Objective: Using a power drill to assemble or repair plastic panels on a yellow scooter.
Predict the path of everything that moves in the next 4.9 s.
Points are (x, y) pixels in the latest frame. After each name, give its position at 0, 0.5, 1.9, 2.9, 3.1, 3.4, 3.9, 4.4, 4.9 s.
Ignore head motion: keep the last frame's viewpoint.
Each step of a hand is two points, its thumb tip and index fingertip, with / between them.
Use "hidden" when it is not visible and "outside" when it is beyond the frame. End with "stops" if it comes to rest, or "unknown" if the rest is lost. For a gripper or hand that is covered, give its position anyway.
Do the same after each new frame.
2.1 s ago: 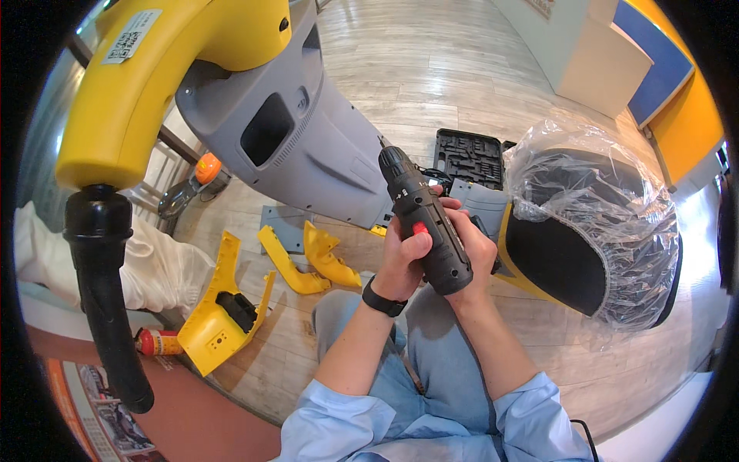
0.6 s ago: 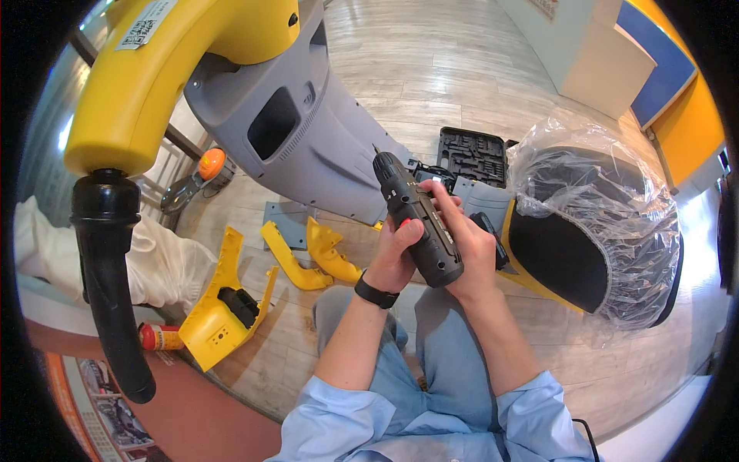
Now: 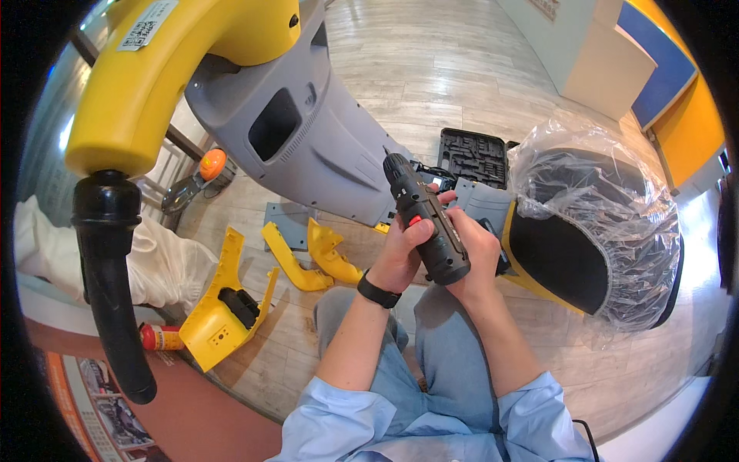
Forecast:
black cordless drill: (426, 223) (425, 224) (425, 224) (426, 223) (427, 223) (427, 222) (429, 223) (481, 129) (475, 146)
black drill battery pack: (494, 243) (496, 242) (497, 246) (498, 245) (497, 246) (499, 248) (503, 253) (426, 230) (385, 224)
left hand: (426, 221)/(435, 185) (400, 207)/(438, 187) (407, 205)/(438, 190) (408, 205)/(439, 191) (408, 205)/(439, 191) (408, 203)/(439, 192) (410, 202)/(441, 194) (393, 193)/(414, 188) (357, 194)/(388, 189)
right hand: (435, 238)/(441, 214) (431, 235)/(440, 207) (431, 241)/(443, 208) (431, 243)/(441, 211) (432, 242)/(444, 204) (433, 238)/(443, 214) (435, 239)/(444, 217) (453, 161)/(451, 148) (442, 162)/(438, 140)

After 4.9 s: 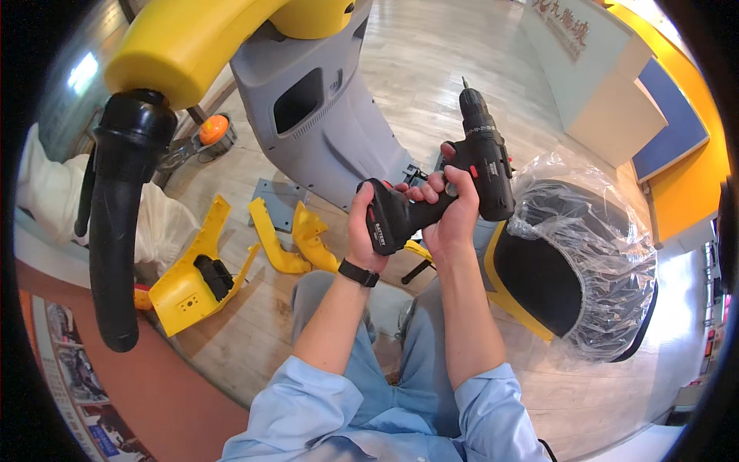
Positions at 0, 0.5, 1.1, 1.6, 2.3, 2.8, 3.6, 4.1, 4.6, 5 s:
black cordless drill: (480, 162) (470, 170) (461, 169) (464, 168) (469, 175) (464, 171) (449, 171) (459, 177) (455, 182) (446, 184)
black drill battery pack: (382, 217) (378, 245) (370, 249) (372, 246) (357, 234) (331, 231) (355, 242) (336, 240) (314, 260) (325, 254)
left hand: (360, 183)/(390, 185) (334, 192)/(372, 212) (316, 187)/(353, 216) (325, 185)/(356, 215) (309, 175)/(338, 193) (310, 177)/(329, 194) (323, 183)/(351, 204) (300, 185)/(327, 203) (273, 204)/(302, 230) (285, 194)/(316, 216)
right hand: (448, 170)/(447, 149) (445, 183)/(434, 165) (433, 181)/(420, 166) (434, 182)/(427, 167) (435, 189)/(429, 173) (463, 193)/(435, 168) (464, 189)/(434, 163) (441, 192)/(422, 166) (440, 200)/(412, 169) (429, 205)/(399, 174)

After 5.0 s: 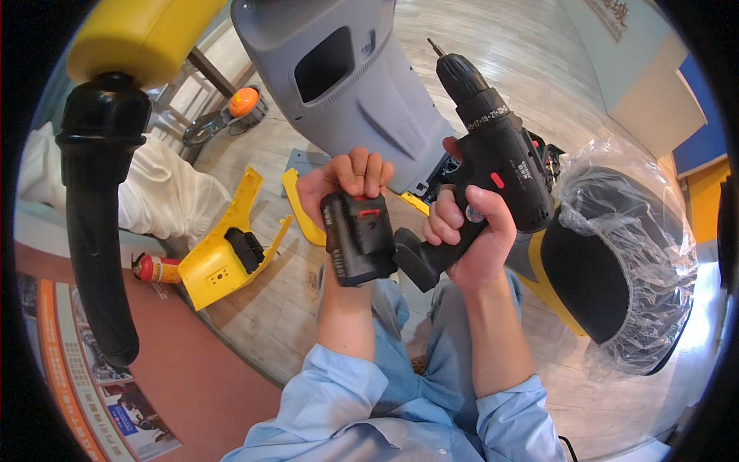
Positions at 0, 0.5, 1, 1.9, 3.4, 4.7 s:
black cordless drill: (499, 164) (516, 160) (522, 163) (530, 158) (404, 201) (469, 165)
black drill battery pack: (359, 237) (388, 229) (396, 229) (416, 234) (447, 186) (439, 226)
left hand: (313, 169)/(350, 194) (349, 167)/(373, 186) (361, 169)/(387, 184) (392, 177)/(413, 183) (409, 182)/(433, 173) (441, 186)/(445, 178)
right hand: (480, 188)/(445, 149) (488, 179)/(472, 144) (493, 180)/(481, 149) (505, 172)/(490, 148) (421, 191)/(420, 178) (442, 198)/(464, 167)

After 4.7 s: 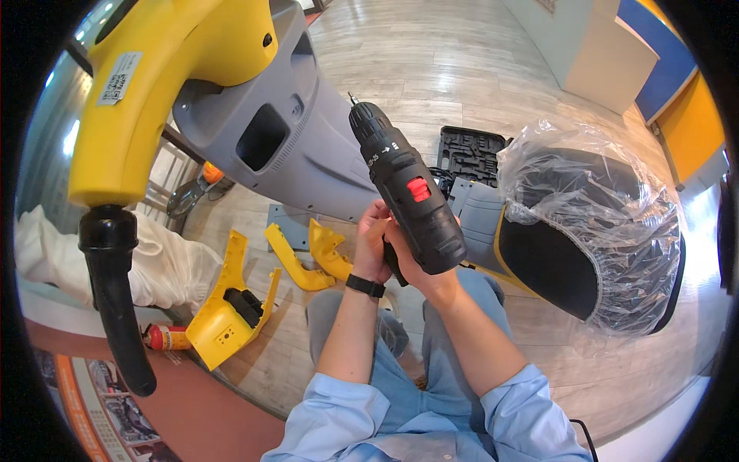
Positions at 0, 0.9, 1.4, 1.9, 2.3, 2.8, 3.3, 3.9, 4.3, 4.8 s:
black cordless drill: (406, 191) (444, 163) (464, 161) (445, 169) (444, 169) (442, 165) (437, 166) (437, 171) (432, 167) (442, 169)
black drill battery pack: (391, 253) (402, 253) (381, 279) (370, 282) (370, 281) (376, 271) (364, 267) (365, 267) (359, 266) (325, 256)
left hand: (390, 215)/(392, 207) (348, 238)/(369, 210) (320, 254)/(363, 242) (309, 246)/(352, 250) (313, 239)/(353, 249) (318, 233)/(354, 235) (306, 227)/(346, 227) (317, 221)/(343, 230) (312, 219)/(336, 231) (279, 221)/(302, 223)
right hand: (381, 229)/(396, 196) (457, 190)/(437, 170) (465, 207)/(433, 172) (437, 190)/(405, 177) (438, 181)/(401, 180) (425, 178)/(412, 176) (414, 182)/(401, 176) (413, 187)/(403, 185) (405, 188)/(397, 183) (427, 189)/(407, 186)

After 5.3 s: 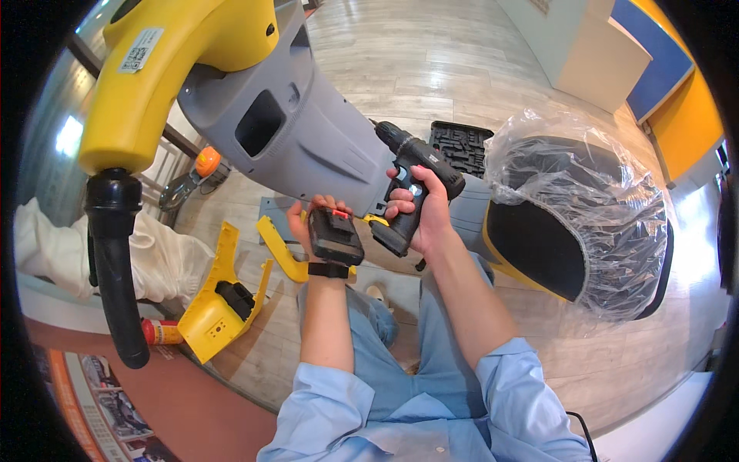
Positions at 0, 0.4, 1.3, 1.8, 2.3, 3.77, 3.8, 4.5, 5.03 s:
black cordless drill: (420, 161) (421, 157) (425, 153) (399, 186) (418, 236) hidden hidden hidden hidden
black drill battery pack: (335, 236) (345, 235) (363, 247) (367, 241) (374, 322) hidden hidden hidden hidden
left hand: (299, 198)/(319, 205) (305, 196)/(323, 208) (333, 216)/(340, 213) (342, 328)/(344, 327) (305, 454)/outside (701, 312)/(696, 326) (706, 306)/(701, 319) unknown
right hand: (413, 168)/(393, 173) (411, 171)/(393, 174) (410, 170)/(393, 164) (380, 202)/(376, 199) (392, 255)/(396, 254) unknown

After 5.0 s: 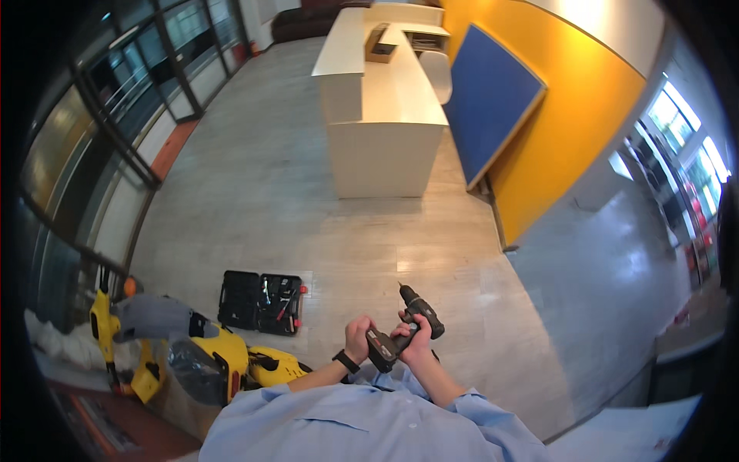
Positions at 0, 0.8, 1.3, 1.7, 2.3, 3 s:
black cordless drill: (420, 312) (333, 150) (270, 112) (273, 63) (336, 60) (334, 74)
black drill battery pack: (380, 350) (313, 201) (276, 125) (300, 62) (327, 61) (324, 66)
left hand: (365, 319)/(372, 330) (290, 188)/(297, 195) (273, 125)/(270, 120) (264, 95)/(268, 94) (319, 41)/(321, 39) (377, 33)/(386, 30)
right hand: (415, 316)/(403, 314) (329, 163)/(321, 167) (269, 120)/(274, 110) (278, 73)/(288, 56) (328, 67)/(345, 54) (322, 75)/(344, 68)

